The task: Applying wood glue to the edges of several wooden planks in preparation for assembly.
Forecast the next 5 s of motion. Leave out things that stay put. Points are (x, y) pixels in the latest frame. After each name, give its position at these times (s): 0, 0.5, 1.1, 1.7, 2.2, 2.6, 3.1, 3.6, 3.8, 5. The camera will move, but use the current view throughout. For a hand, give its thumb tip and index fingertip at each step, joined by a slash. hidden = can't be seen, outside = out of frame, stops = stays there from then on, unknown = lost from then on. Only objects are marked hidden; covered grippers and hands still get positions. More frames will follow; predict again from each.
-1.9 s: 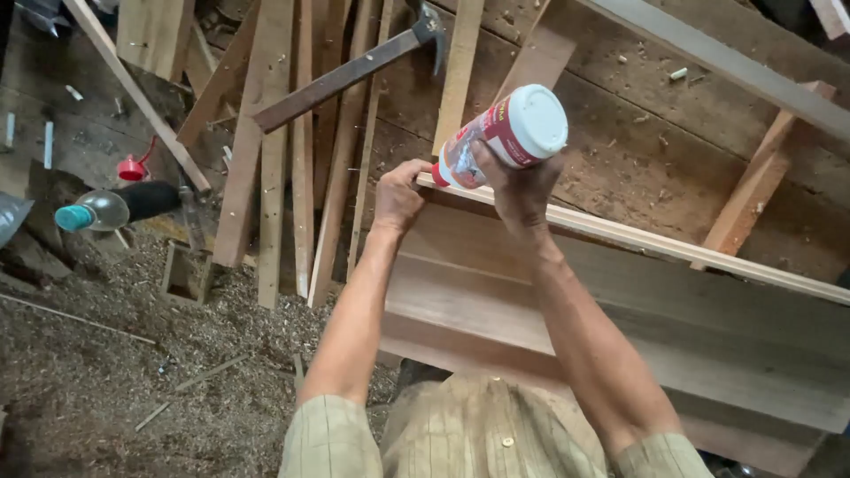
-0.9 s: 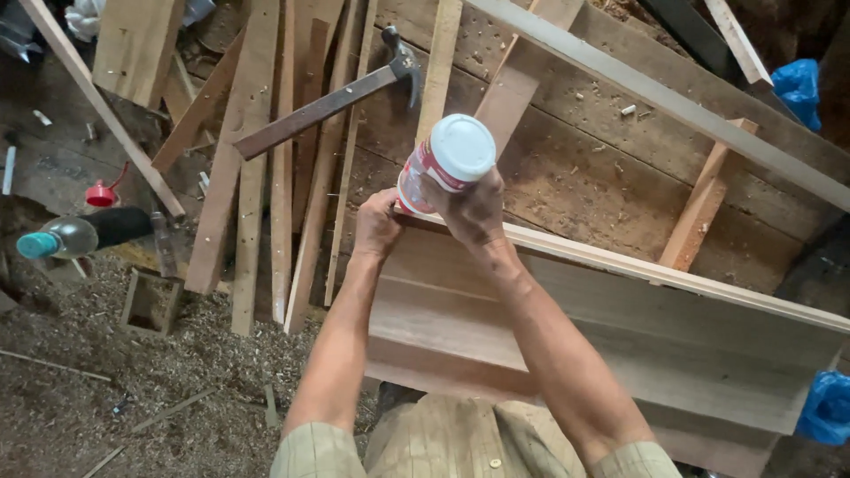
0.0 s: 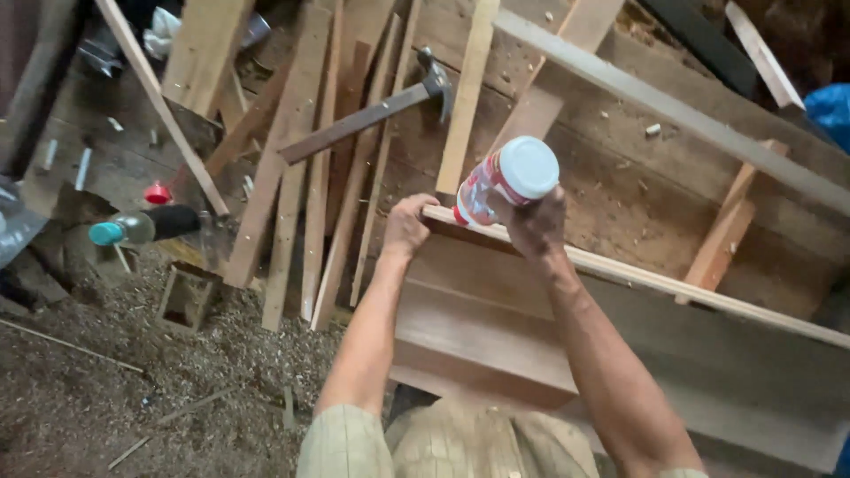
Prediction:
white glue bottle with red label: (506, 182) (575, 203) (593, 214) (614, 226) (602, 223) (608, 203) (604, 239) (615, 297) (613, 304) (619, 230)
long pale wooden plank with grooved edge: (644, 284) (651, 286) (658, 289) (658, 288) (654, 282) (631, 270) (632, 280) (630, 271) (666, 285) (664, 268)
left hand: (433, 215)/(438, 205) (433, 219)/(437, 207) (433, 223)/(436, 207) (432, 222)/(437, 209) (431, 218)/(435, 205) (430, 222)/(438, 178) (494, 263)/(510, 250) (519, 257)/(533, 232) (560, 318)/(587, 260) (446, 199)/(456, 203)
right hand: (494, 196)/(516, 167) (558, 214)/(587, 189) (563, 222)/(596, 198) (593, 232)/(613, 212) (583, 235)/(598, 216) (565, 216)/(587, 191) (568, 255)/(583, 235) (575, 301)/(606, 267) (570, 306)/(601, 269) (583, 237)/(611, 225)

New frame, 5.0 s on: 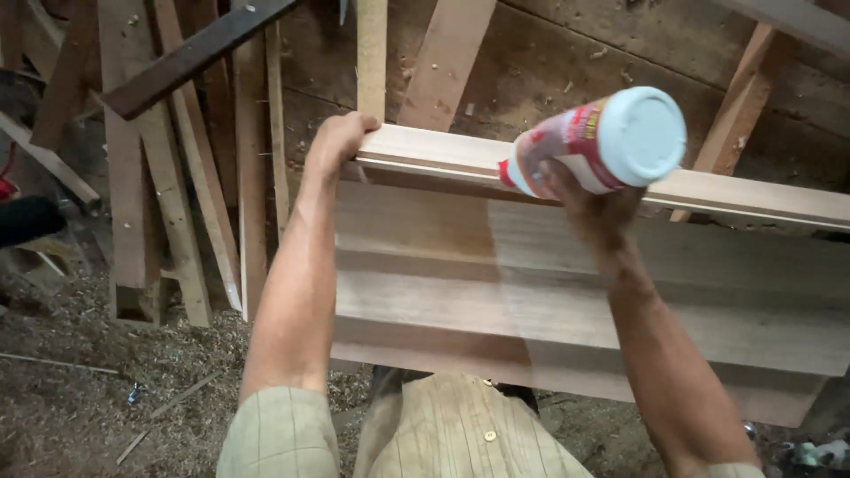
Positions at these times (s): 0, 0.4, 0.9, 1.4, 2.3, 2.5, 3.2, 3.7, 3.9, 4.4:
white glue bottle with red label: (594, 146) (511, 126) (559, 131) (573, 110) (692, 141) (713, 139) (728, 115) (768, 142) (805, 147) outside
long pale wooden plank with grooved edge: (657, 190) (631, 184) (637, 185) (637, 180) (735, 191) (752, 191) (801, 171) (704, 177) (701, 179) (703, 186)
left hand: (368, 139)/(385, 142) (380, 137)/(371, 140) (371, 138)/(378, 144) (371, 131)/(374, 138) (369, 131)/(359, 138) (366, 140)/(361, 141) (474, 153)/(492, 96) (476, 155)/(482, 149) (477, 152)/(487, 147) (470, 168)/(492, 150)
right hand: (545, 164)/(582, 142) (482, 151)/(508, 106) (517, 166)/(546, 87) (509, 133)/(548, 102) (636, 158)/(681, 129) (661, 158)/(713, 117) (668, 137)/(719, 114) (714, 154)/(797, 122) (746, 160)/(829, 132) (849, 187)/outside

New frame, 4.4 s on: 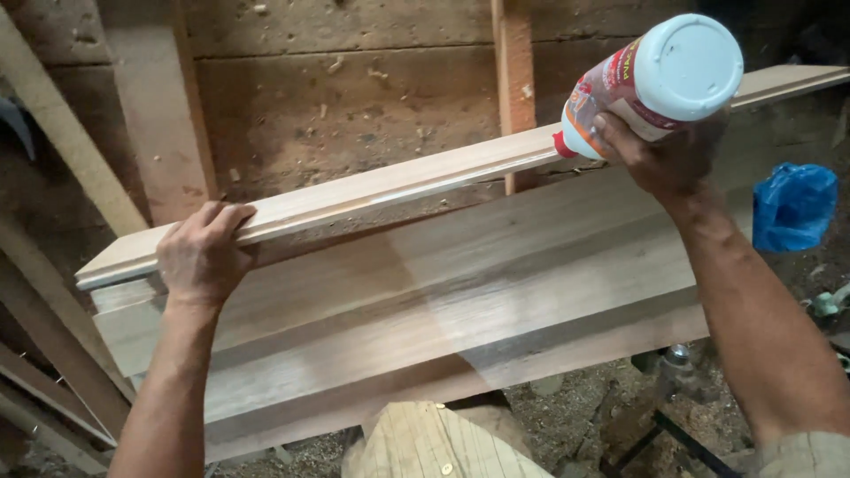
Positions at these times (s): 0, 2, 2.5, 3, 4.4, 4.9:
white glue bottle with red label: (647, 88) (622, 150) outside outside outside outside
long pale wooden plank with grooved edge: (478, 162) (421, 184) (442, 189) (517, 260) (467, 315) (467, 315)
left hand: (241, 237)/(250, 213) (241, 248)/(244, 206) (249, 259)/(266, 226) (319, 420)/(332, 400) outside/(401, 468) outside
right hand: (602, 115)/(622, 122) (618, 163)/(643, 135) outside outside outside outside

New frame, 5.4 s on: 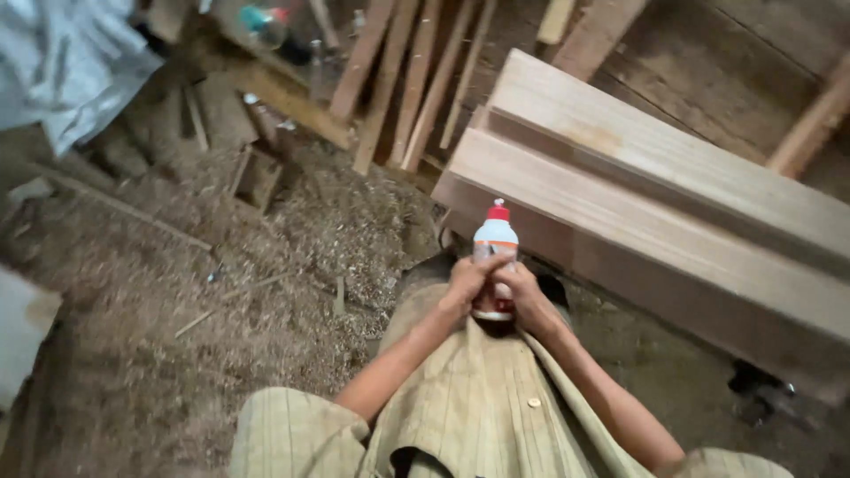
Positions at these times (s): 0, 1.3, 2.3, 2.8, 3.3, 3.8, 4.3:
white glue bottle with red label: (495, 264) (459, 225) (494, 242) (605, 292) (696, 336) (797, 377) outside
left hand: (514, 255)/(500, 263) (473, 198)/(458, 222) (514, 219)/(491, 234) (634, 274)/(601, 282) (747, 332)/(697, 332) outside/(800, 374) outside
right hand: (482, 283)/(489, 272) (442, 228)/(454, 232) (482, 235)/(489, 240) (592, 283)/(591, 284) (679, 326)/(672, 324) (775, 365)/(763, 363) (848, 395)/(835, 389)

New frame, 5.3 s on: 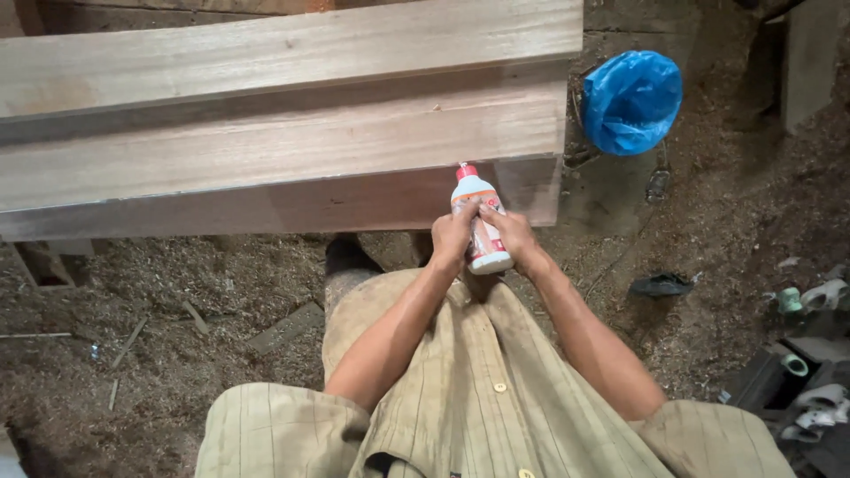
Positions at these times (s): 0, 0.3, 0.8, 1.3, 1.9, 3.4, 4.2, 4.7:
white glue bottle with red label: (479, 223) (480, 221) (475, 223) (466, 220) (466, 219) (529, 212) (551, 211) (522, 213)
left hand: (490, 198)/(478, 219) (489, 197)/(478, 218) (492, 228)/(479, 236) (489, 231)/(473, 240) (486, 217)/(468, 238) (539, 212)/(522, 217) (550, 206)/(541, 211) (518, 206)/(511, 212)
right hand: (470, 211)/(475, 221) (479, 205)/(478, 221) (466, 200)/(459, 213) (449, 198)/(451, 210) (449, 191)/(456, 212) (516, 190)/(523, 205) (543, 190)/(550, 202) (513, 191)/(522, 203)

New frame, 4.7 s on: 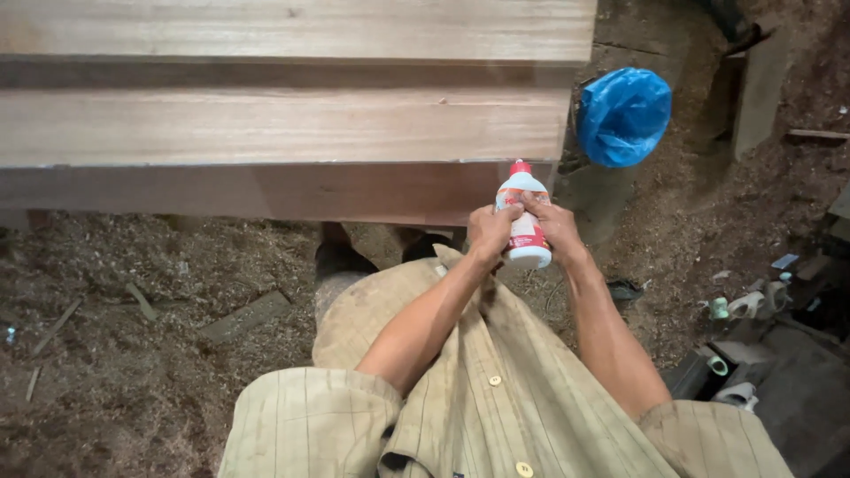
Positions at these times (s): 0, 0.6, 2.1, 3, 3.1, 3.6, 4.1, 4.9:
white glue bottle with red label: (523, 218) (388, 225) outside (270, 231) (346, 231) (504, 226) (576, 222) (363, 252)
long pale wooden plank with grooved edge: (252, 134) (252, 134) (252, 134) (252, 134) (252, 134) (252, 134) (291, 139) (268, 127)
left hand: (523, 212)/(513, 216) (380, 218)/(378, 221) outside (268, 219)/(268, 224) (341, 220)/(334, 224) (505, 218)/(491, 225) (346, 189)/(344, 139) (226, 149)/(247, 85)
right hand: (516, 195)/(522, 208) (374, 201)/(388, 214) outside (230, 210)/(257, 220) (317, 212)/(336, 220) (493, 204)/(498, 215) (575, 222)/(569, 205) (355, 229)/(368, 238)

